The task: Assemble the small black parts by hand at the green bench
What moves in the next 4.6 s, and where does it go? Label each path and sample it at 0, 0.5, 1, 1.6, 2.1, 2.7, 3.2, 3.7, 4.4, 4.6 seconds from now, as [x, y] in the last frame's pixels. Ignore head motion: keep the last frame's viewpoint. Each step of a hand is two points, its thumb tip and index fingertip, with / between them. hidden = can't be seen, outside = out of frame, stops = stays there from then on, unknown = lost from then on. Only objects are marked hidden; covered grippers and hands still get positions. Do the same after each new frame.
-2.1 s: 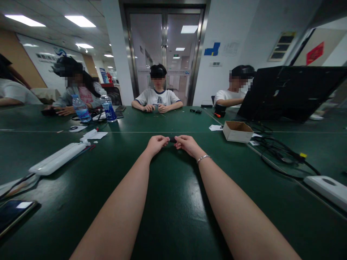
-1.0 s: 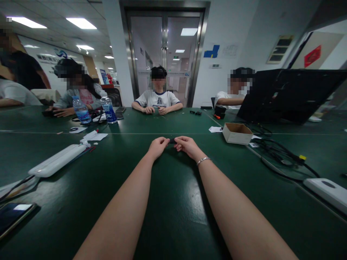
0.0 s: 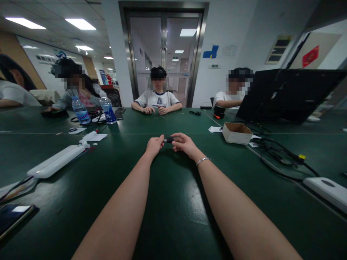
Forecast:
left hand: [164, 135]/[163, 146] [170, 142]/[167, 141] [170, 140]/[165, 135] [169, 140]/[167, 136] [168, 139]/[168, 138] [168, 141]/[168, 138] [170, 142]/[169, 137] [169, 141]/[168, 137] stops

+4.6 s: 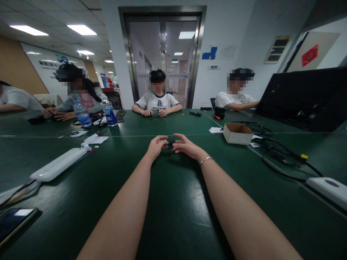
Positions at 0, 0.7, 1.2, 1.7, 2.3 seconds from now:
right hand: [172, 144]/[172, 137] [172, 142]/[173, 138] [171, 143]/[171, 138] [172, 141]/[171, 137] [170, 153]/[169, 146]

